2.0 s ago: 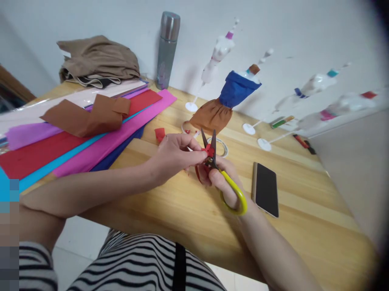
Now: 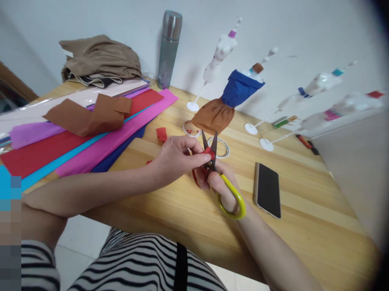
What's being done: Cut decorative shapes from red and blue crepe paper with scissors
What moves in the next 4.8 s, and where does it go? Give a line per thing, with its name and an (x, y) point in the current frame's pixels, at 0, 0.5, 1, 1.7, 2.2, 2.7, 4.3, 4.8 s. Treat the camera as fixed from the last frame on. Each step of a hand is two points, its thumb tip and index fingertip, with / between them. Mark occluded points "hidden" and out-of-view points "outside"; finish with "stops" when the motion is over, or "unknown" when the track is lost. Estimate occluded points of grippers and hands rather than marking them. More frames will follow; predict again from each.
scissors with yellow and red handles: (212, 167) (213, 168) (212, 168) (213, 168) (213, 168) (213, 168) (235, 156) (246, 151)
small red crepe paper flower cutout: (209, 154) (210, 153) (210, 154) (211, 155) (211, 155) (211, 156) (207, 168) (212, 161)
left hand: (211, 158)/(201, 164) (215, 159)/(203, 165) (213, 160)/(202, 165) (216, 158)/(205, 167) (214, 159)/(205, 168) (217, 160)/(205, 167) (209, 176)/(198, 171) (210, 164)/(202, 168)
right hand: (209, 173)/(204, 184) (209, 175)/(203, 181) (211, 174)/(204, 184) (210, 175)/(206, 181) (210, 175)/(205, 181) (210, 174)/(208, 183) (207, 161)/(214, 151) (222, 154)/(225, 147)

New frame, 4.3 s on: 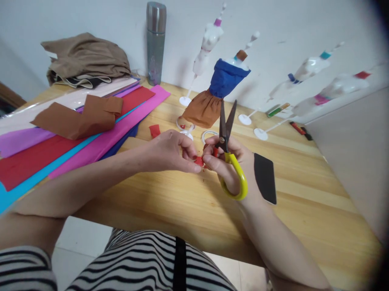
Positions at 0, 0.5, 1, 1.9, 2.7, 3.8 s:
scissors with yellow and red handles: (225, 148) (235, 142) (230, 144) (206, 155) stops
small red crepe paper flower cutout: (199, 162) (203, 155) (203, 158) (201, 142) (200, 144) (201, 145)
left hand: (201, 170)/(189, 165) (201, 157)/(193, 163) (202, 161)/(194, 164) (200, 143)/(192, 153) (200, 146)/(188, 157) (201, 146)/(191, 157)
right hand: (198, 155)/(204, 145) (212, 146)/(215, 140) (208, 149)/(208, 141) (208, 165)/(187, 160) (207, 164)/(185, 162) (207, 163)/(184, 164)

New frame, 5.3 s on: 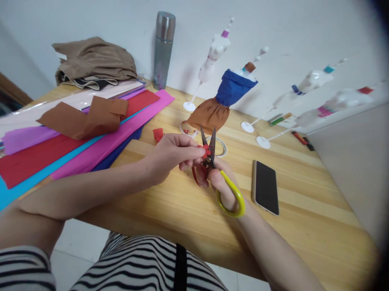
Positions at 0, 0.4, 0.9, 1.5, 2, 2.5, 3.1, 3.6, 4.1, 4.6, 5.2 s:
scissors with yellow and red handles: (211, 164) (210, 164) (210, 164) (212, 162) (209, 164) (208, 164) (209, 164) (226, 156) (228, 158) (237, 152) (239, 152)
small red crepe paper flower cutout: (206, 150) (206, 150) (207, 152) (205, 149) (204, 148) (205, 151) (206, 152) (205, 152) (205, 167) (209, 165) (209, 154)
left hand: (206, 151)/(193, 164) (206, 151)/(196, 162) (205, 153)/(199, 162) (204, 151)/(194, 161) (205, 149)/(197, 160) (205, 151)/(194, 163) (205, 153)/(198, 164) (205, 153)/(195, 163) (199, 167)/(192, 174) (217, 152)/(201, 163) (200, 153)/(193, 162)
right hand: (211, 171)/(195, 168) (212, 173)/(191, 169) (211, 171)/(192, 169) (212, 170)/(194, 165) (206, 171)/(192, 167) (206, 171)/(192, 171) (208, 170)/(192, 172) (213, 160)/(208, 151) (200, 164)/(211, 155) (210, 159)/(216, 149) (216, 155)/(218, 148)

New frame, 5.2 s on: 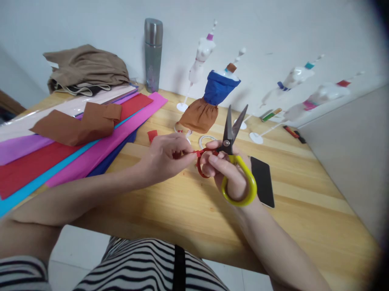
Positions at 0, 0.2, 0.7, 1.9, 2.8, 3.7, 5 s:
scissors with yellow and red handles: (227, 149) (229, 149) (224, 151) (230, 150) (226, 151) (204, 159) (197, 162)
small red crepe paper flower cutout: (199, 153) (203, 158) (203, 161) (199, 154) (200, 159) (191, 139) (192, 145)
left hand: (192, 152)/(185, 161) (190, 155)/(192, 158) (191, 171)/(194, 168) (199, 157)/(194, 163) (207, 153)/(196, 161) (197, 145)/(185, 154) (195, 149)/(186, 159)
right hand: (206, 153)/(209, 147) (212, 152)/(209, 147) (203, 161)/(204, 149) (204, 156)/(210, 145) (199, 158)/(208, 145) (205, 167)/(188, 158) (194, 167)/(184, 166)

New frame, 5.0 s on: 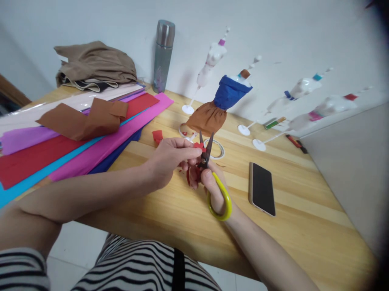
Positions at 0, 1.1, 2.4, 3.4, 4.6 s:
scissors with yellow and red handles: (204, 165) (202, 166) (204, 167) (201, 170) (220, 161)
small red crepe paper flower cutout: (199, 147) (197, 147) (199, 146) (196, 146) (198, 169)
left hand: (203, 151)/(194, 161) (200, 151)/(193, 159) (203, 152)/(191, 156) (195, 151)/(191, 153) (197, 172)/(192, 174)
right hand: (201, 170)/(190, 168) (200, 171)/(188, 169) (202, 173)/(188, 173) (196, 175)/(186, 175) (197, 167)/(205, 156)

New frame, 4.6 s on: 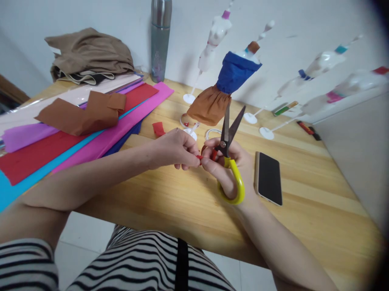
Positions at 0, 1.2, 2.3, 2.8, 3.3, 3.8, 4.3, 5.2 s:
scissors with yellow and red handles: (224, 150) (215, 152) (205, 156) (205, 156) (206, 157) (206, 157) (204, 160) (202, 161)
small red crepe paper flower cutout: (200, 159) (200, 132) (200, 133) (199, 133) (200, 134) (200, 134) (197, 135) (195, 137)
left hand: (199, 163)/(193, 165) (200, 140)/(188, 148) (199, 142)/(186, 151) (199, 141)/(186, 148) (196, 141)/(188, 147) (197, 140)/(188, 147) (194, 142)/(187, 146) (193, 143)/(180, 147)
right hand: (199, 158)/(207, 146) (213, 157)/(195, 151) (201, 162)/(189, 158) (201, 160)/(189, 160) (199, 160)/(189, 160) (201, 161)/(189, 161) (201, 164)/(187, 165) (200, 167)/(185, 165)

